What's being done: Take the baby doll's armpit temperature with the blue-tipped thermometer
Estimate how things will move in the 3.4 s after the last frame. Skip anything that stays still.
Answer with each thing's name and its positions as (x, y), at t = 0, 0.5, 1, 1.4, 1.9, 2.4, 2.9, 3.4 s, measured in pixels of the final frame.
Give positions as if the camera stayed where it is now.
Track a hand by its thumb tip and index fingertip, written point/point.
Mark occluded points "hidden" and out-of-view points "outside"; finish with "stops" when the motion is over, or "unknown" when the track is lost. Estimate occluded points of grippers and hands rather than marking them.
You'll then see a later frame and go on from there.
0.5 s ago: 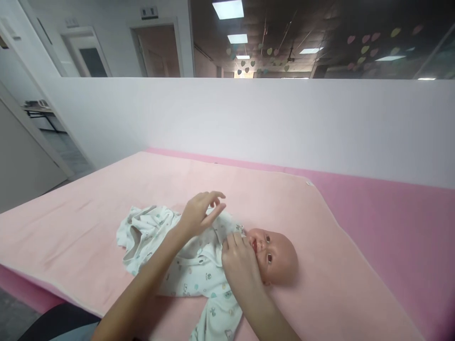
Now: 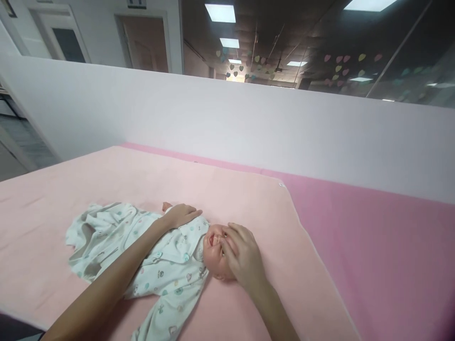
right hand: (226, 239)/(221, 232) (246, 228)/(233, 229) (246, 230)/(237, 227) (259, 226)/(247, 221) (248, 229)/(238, 224) (256, 227)/(245, 223) (256, 227)/(246, 223) (248, 229)/(238, 225)

